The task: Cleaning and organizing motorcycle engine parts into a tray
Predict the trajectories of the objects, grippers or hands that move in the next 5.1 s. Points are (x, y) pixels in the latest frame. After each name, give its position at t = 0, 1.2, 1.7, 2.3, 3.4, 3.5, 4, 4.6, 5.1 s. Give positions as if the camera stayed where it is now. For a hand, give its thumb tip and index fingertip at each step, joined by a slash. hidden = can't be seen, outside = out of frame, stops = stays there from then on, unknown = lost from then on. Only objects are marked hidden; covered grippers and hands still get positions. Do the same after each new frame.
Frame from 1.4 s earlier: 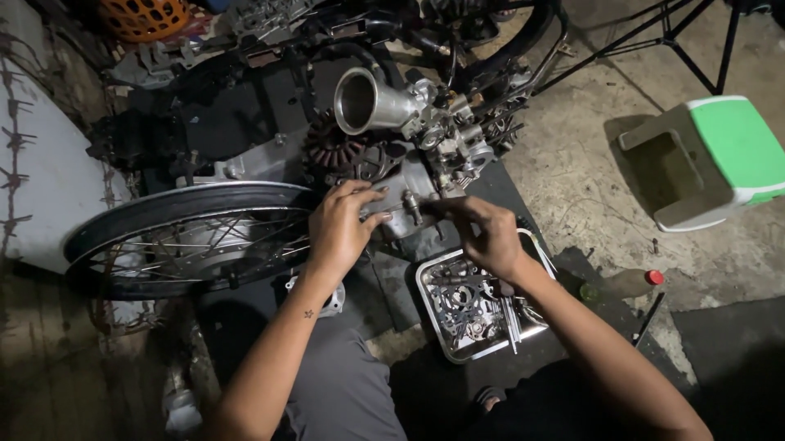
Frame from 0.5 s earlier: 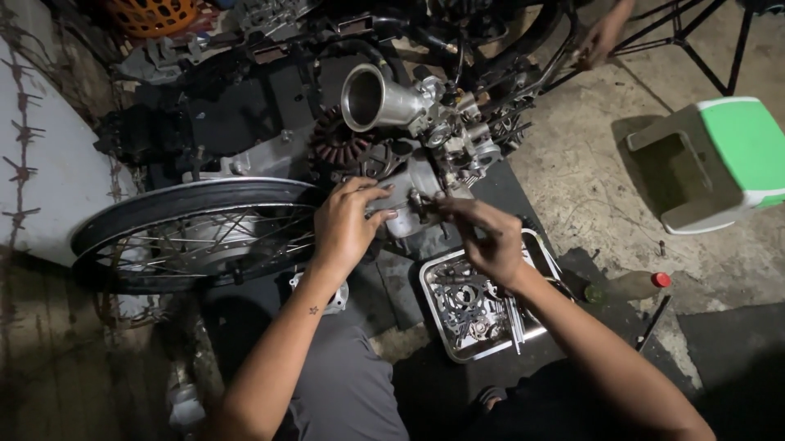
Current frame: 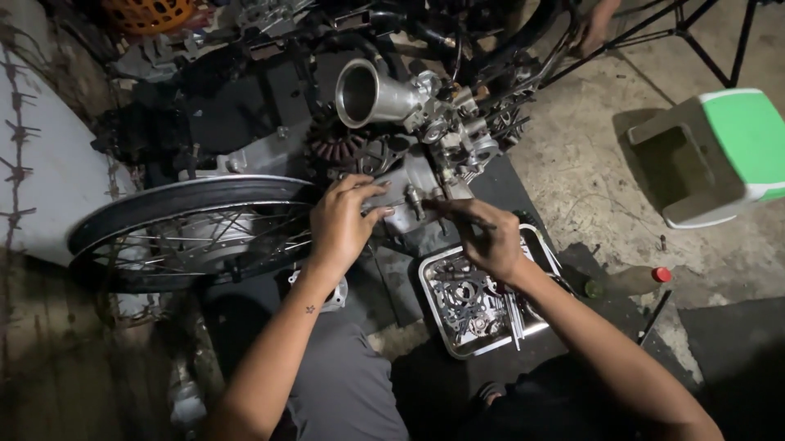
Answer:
thin metal hand tool: (466, 217) (459, 214) (457, 219) (464, 213) (464, 207) (466, 199) (465, 199) (475, 203) (470, 208)

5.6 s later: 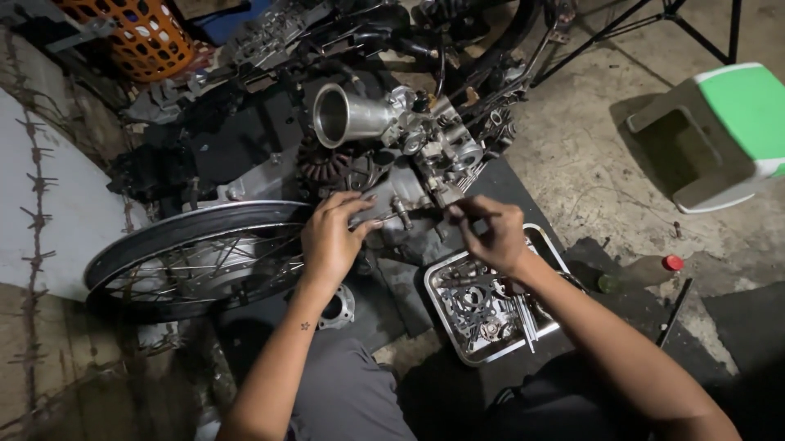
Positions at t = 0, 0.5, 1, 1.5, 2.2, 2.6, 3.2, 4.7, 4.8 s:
thin metal hand tool: (469, 213) (461, 220) (453, 219) (457, 215) (454, 217) (504, 185) (550, 104) (489, 181) (503, 180)
left hand: (378, 226)/(372, 209) (378, 225)/(372, 208) (378, 226)/(371, 209) (376, 225)/(370, 209) (376, 227)/(370, 209) (374, 223)/(368, 207) (385, 169)/(383, 166) (373, 177)/(387, 170) (373, 176)/(387, 171)
right hand: (455, 211)/(453, 209) (444, 219)/(438, 217) (447, 217)/(435, 209) (440, 216)/(434, 211) (439, 213)/(434, 209) (470, 183)/(468, 183) (545, 82)/(544, 83) (464, 179)/(466, 172) (481, 175)/(483, 168)

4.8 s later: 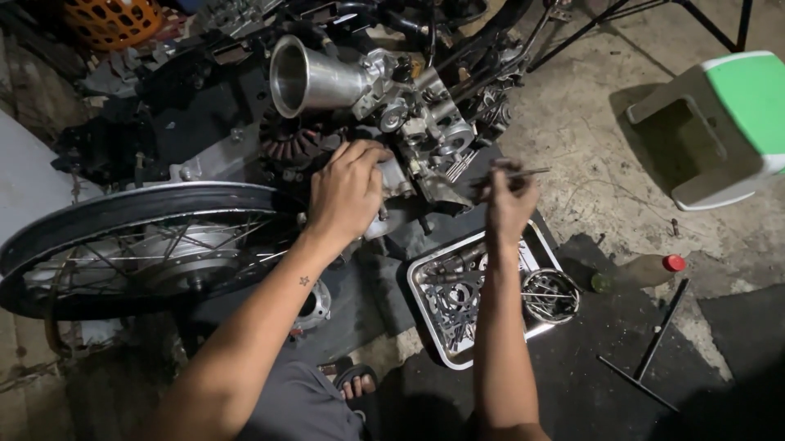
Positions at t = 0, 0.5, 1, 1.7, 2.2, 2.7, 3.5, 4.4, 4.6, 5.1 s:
thin metal hand tool: (516, 175) (491, 184) (491, 173) (482, 178) (489, 193) hidden hidden (566, 215) hidden hidden
left hand: (373, 168)/(389, 162) (375, 169)/(389, 162) (374, 170)/(390, 162) (375, 168)/(391, 161) (377, 168)/(391, 161) (388, 172)/(395, 158) (421, 173)/(420, 154) (443, 213)/(434, 190) (430, 226)/(416, 197) (430, 234)/(419, 200)
right hand: (491, 169)/(494, 162) (465, 168)/(466, 171) (469, 161)/(466, 168) (460, 168)/(457, 176) (468, 178)/(468, 187) (525, 79)/(525, 91) (534, 247)/(535, 244) (574, 226)/(584, 227) (580, 245)/(583, 249) (552, 243)/(556, 250)

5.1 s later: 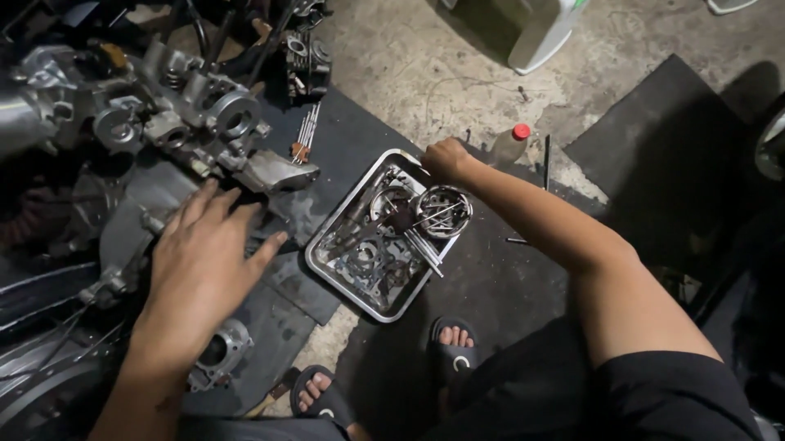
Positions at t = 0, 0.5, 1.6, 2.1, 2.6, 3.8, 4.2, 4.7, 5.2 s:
clear plastic bottle with red cap: (505, 151) (505, 151) (505, 151) (505, 151) (490, 146) (411, 184) (414, 179) (424, 181) (442, 173)
left hand: (276, 240)/(247, 211) (274, 239)/(251, 205) (335, 266)/(332, 240) (362, 264)/(354, 247) (398, 190)/(388, 181) (384, 158)/(405, 162) (395, 179)/(401, 169) (403, 173)/(408, 180) (406, 207)/(398, 178)
right hand: (430, 165)/(438, 169) (412, 186)/(417, 187) (424, 279)/(433, 281) (520, 208)/(536, 196) (488, 166)/(495, 142) (444, 220)/(448, 180) (445, 209)/(442, 167) (449, 202)/(444, 167) (445, 202)/(443, 177)

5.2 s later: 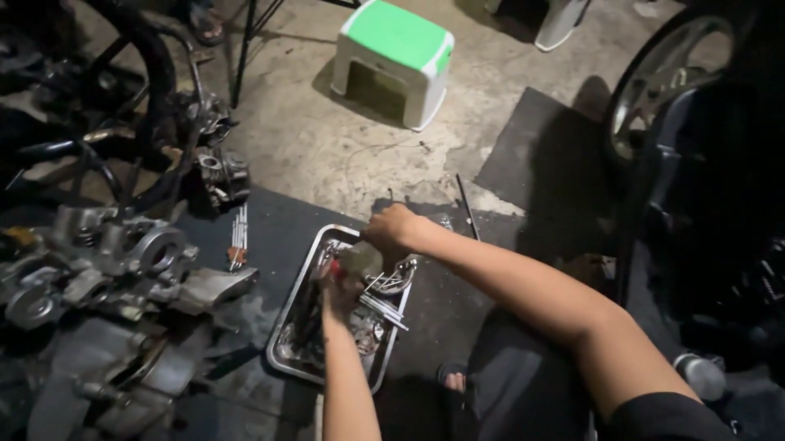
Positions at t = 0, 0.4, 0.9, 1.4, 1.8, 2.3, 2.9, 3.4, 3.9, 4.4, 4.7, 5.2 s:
clear plastic bottle with red cap: (364, 257) (371, 244) (372, 254) (368, 250) (358, 249) (391, 202) (322, 282) (321, 314) (298, 316) (298, 327) (304, 321) (337, 293)
left hand: (360, 279)/(344, 254) (318, 256)/(331, 248) (324, 257)/(329, 264) (333, 256)/(328, 262) (321, 253)/(330, 259) (327, 251)/(329, 264) (348, 291)/(325, 271) (338, 322)/(314, 314) (303, 318)/(289, 310) (310, 333)/(286, 315) (314, 329)/(294, 311) (328, 301)/(314, 283)
right hand: (388, 267)/(380, 244) (390, 256)/(378, 232) (390, 254)/(384, 237) (377, 259)/(374, 241) (381, 263)/(373, 235) (390, 213)/(395, 174) (330, 213)/(339, 237) (325, 255)/(323, 252) (322, 266)/(342, 301) (335, 270)/(347, 274) (334, 260)/(347, 266) (371, 220)/(378, 243)

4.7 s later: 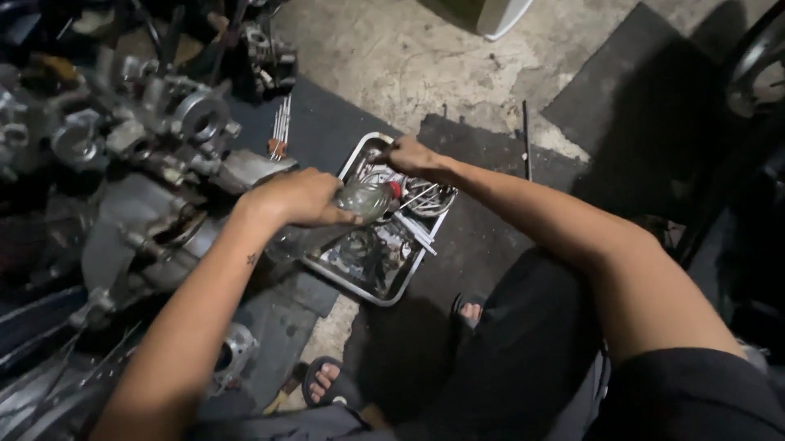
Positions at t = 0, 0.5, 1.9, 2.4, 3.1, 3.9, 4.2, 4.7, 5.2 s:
clear plastic bottle with red cap: (350, 206) (364, 193) (349, 210) (349, 171) (401, 90) (373, 103) stops
left hand: (352, 220)/(331, 201) (365, 201)/(351, 181) (338, 226)/(339, 192) (357, 190)/(340, 150) (332, 178)/(310, 135) (358, 179)/(368, 167) (357, 180)/(337, 170) (356, 180)/(376, 187) (364, 193)/(369, 188)
right hand: (373, 163)/(385, 173) (421, 127)/(422, 154) (385, 189)/(388, 202) (375, 149)/(378, 137) (403, 75)/(410, 64) (334, 183)/(337, 158) (333, 214)/(337, 189) (346, 218)/(347, 207) (338, 244)/(320, 227)

